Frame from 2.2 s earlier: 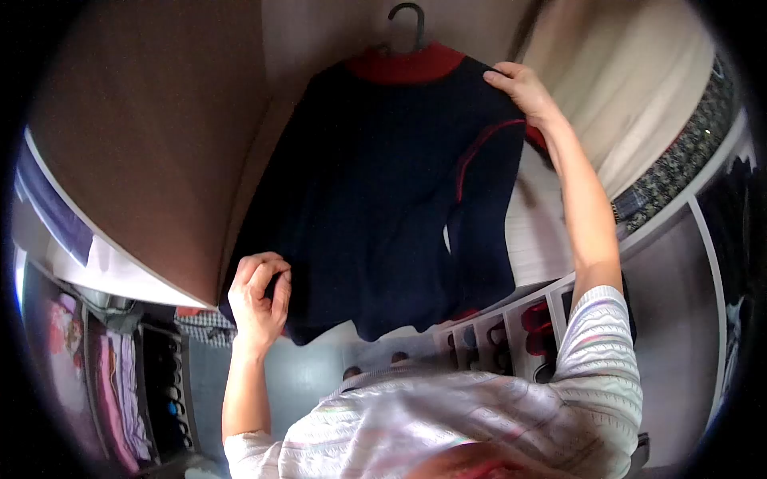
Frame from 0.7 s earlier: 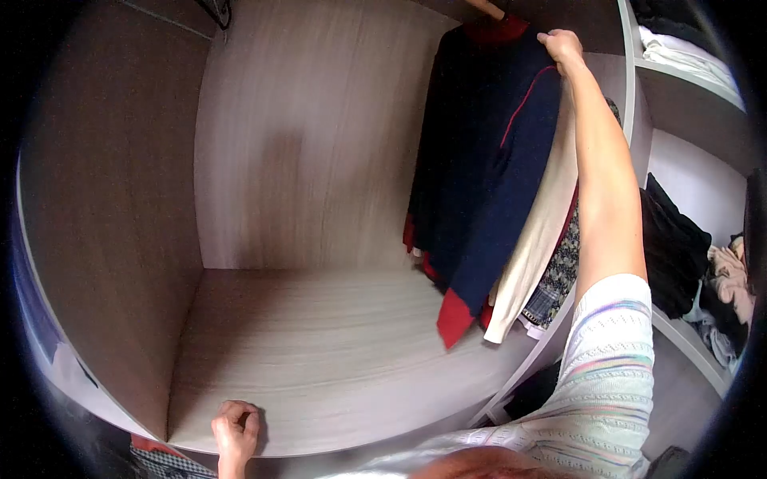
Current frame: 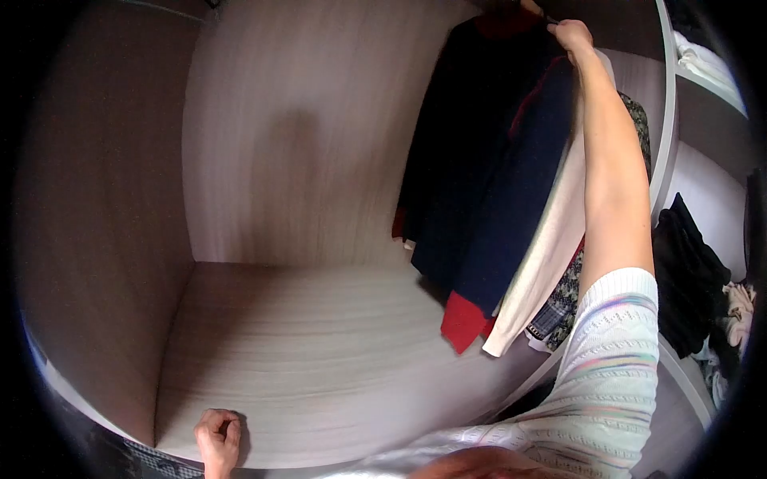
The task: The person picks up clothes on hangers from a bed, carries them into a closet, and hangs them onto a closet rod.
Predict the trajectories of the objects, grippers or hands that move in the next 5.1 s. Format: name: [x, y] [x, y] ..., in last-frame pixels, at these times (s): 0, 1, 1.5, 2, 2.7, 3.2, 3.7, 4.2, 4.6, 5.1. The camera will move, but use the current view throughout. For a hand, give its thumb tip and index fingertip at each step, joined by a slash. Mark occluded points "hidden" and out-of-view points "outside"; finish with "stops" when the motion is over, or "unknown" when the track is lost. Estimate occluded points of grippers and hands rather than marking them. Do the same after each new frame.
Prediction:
navy sweater with red collar and cuffs: [489, 168] hidden hidden [481, 264] [481, 264] hidden hidden hidden hidden hidden

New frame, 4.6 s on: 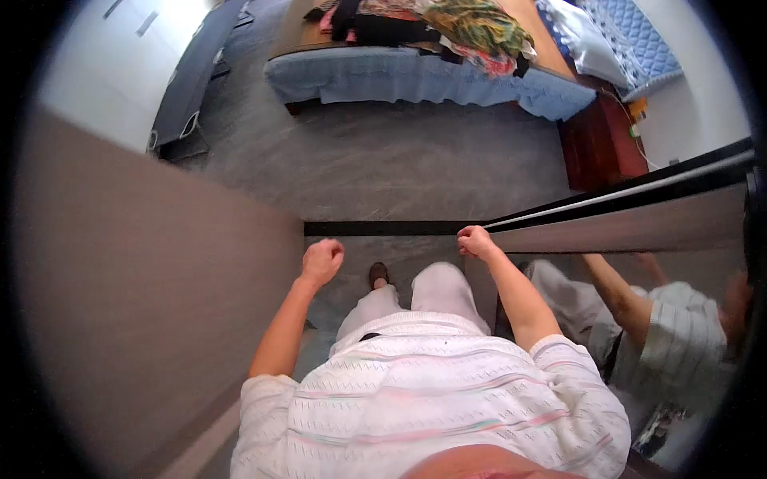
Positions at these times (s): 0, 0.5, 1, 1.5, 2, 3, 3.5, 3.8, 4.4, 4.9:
bunch of tops on hangers with green-yellow floral blouse: [473, 26] [473, 26] [473, 26] [473, 26] [475, 22] outside outside outside outside outside
left hand: [342, 256]/[342, 253] [397, 113]/[398, 114] [418, 29]/[418, 31] [463, 6]/[462, 8] [486, 3]/[486, 5] outside outside outside outside outside
right hand: [460, 242]/[458, 239] [488, 138]/[486, 139] [495, 54]/[493, 57] [516, 33]/[515, 35] outside outside outside outside outside outside

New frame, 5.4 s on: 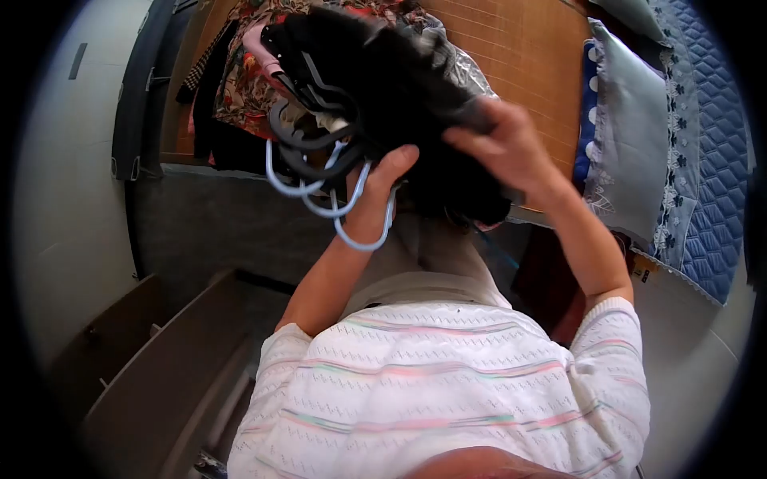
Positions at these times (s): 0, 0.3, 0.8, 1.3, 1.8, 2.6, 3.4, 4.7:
bunch of tops on hangers with green-yellow floral blouse: [354, 114] [377, 115] [361, 174] [322, 234] [303, 234] [420, 96] [367, 109] hidden
gray turtleneck sweater on hanger: [419, 72] [421, 101] hidden hidden hidden hidden hidden [190, 377]
mustard knit sweater on hanger: [464, 56] [451, 98] hidden hidden hidden hidden hidden [173, 433]
black top on hanger: hidden hidden [481, 79] [489, 71] [624, 101] [653, 215] [623, 122] [205, 396]
left hand: [412, 149]/[405, 134] [438, 145]/[423, 121] [367, 195]/[363, 207] [263, 297]/[291, 303] [193, 349]/[203, 311] outside [425, 221]/[428, 197] [171, 394]/[174, 386]
right hand: [458, 136]/[460, 118] [458, 158]/[454, 133] [535, 47]/[531, 50] [592, 2]/outside [693, 84]/[684, 69] [700, 226]/[698, 217] [740, 213]/[739, 189] [187, 401]/[183, 390]

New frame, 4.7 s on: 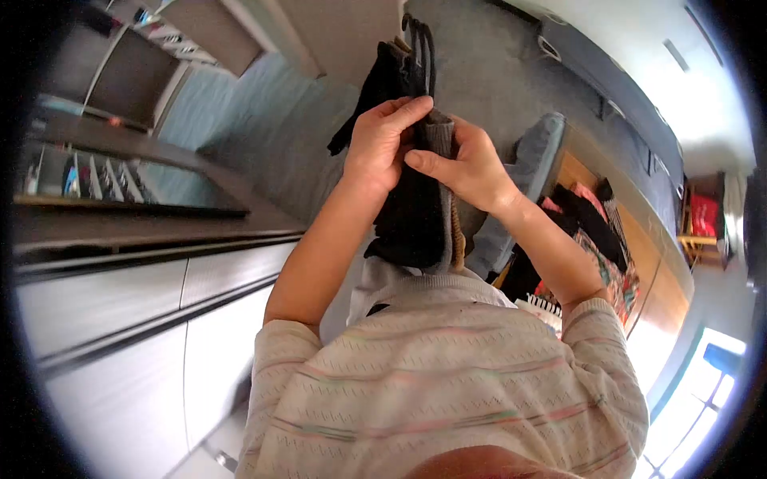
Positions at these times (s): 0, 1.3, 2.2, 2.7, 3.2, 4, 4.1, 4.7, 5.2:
gray turtleneck sweater on hanger: [442, 186] [201, 66] [157, 51] [130, 55] [112, 67] [97, 81] [95, 80] [90, 91] [91, 94]
mustard knit sweater on hanger: [459, 228] [273, 48] [213, 51] [173, 59] [123, 60] [94, 48] [94, 48] [92, 63] [108, 81]
black top on hanger: [401, 198] [190, 76] [149, 62] [127, 62] [108, 77] [92, 88] [90, 87] [89, 96] [90, 98]
left hand: [422, 102]/[421, 103] [186, 60]/[183, 59] [141, 58]/[140, 60] [117, 65]/[115, 66] [100, 79]/[98, 82] [85, 92]/[83, 95] [84, 91]/[82, 94] [85, 98]/[84, 101] [87, 100]/[86, 105]
right hand: [412, 158]/[417, 135] [224, 8]/[223, 13] [149, 47]/[150, 50] [138, 45]/[138, 44] [110, 43]/[111, 44] unknown

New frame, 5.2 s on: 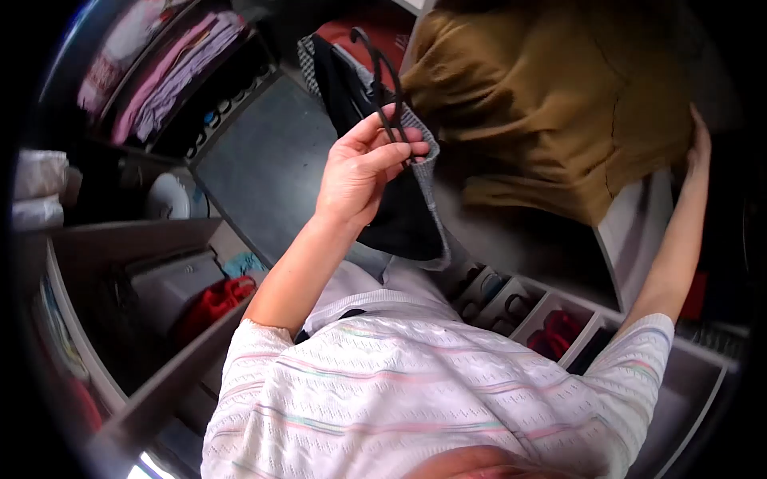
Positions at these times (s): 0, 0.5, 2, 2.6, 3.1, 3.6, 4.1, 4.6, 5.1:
gray turtleneck sweater on hanger: [425, 192] [463, 164] [681, 359] hidden hidden [713, 211] hidden hidden hidden
mustard knit sweater on hanger: [551, 114] [522, 102] [522, 102] [522, 102] [522, 102] [522, 102] [522, 102] [522, 102] [553, 86]
black top on hanger: [389, 198] [333, 135] [310, 141] [352, 144] [374, 143] [392, 143] [407, 143] [377, 103] [349, 105]
left hand: [405, 147]/[400, 112] [408, 127]/[400, 94] [316, 93]/[319, 68] [333, 84]/[328, 66] [334, 79]/[331, 75] [354, 67]/[351, 63] [358, 65]/[354, 57] [342, 69]/[337, 55] [324, 72]/[321, 58]
right hand: [692, 104]/[685, 105] [603, 109]/[599, 103] unknown

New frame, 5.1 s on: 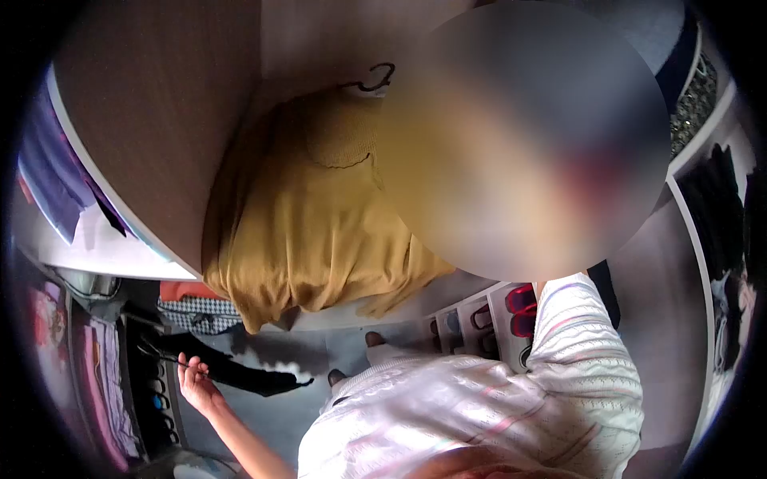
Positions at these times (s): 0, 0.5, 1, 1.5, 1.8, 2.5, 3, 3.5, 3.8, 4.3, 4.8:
gray turtleneck sweater on hanger: [641, 30] [641, 30] [641, 30] [641, 30] [641, 30] [641, 30] [661, 67] [671, 56] [672, 58] [677, 74] [677, 74]
mustard knit sweater on hanger: [318, 204] [485, 80] [586, 5] [574, 7] [583, 19] [577, 26] [573, 27] [573, 27] [573, 27] [578, 33] [582, 34]
left hand: [192, 363]/[181, 351] [186, 343]/[177, 334] [195, 339]/[192, 334] [205, 345]/[203, 334] [201, 342]/[208, 329] [206, 327]/[206, 320] [205, 331]/[206, 324] [195, 333]/[199, 322] [204, 329]/[201, 320] [207, 328]/[208, 318] [207, 322]/[209, 316]

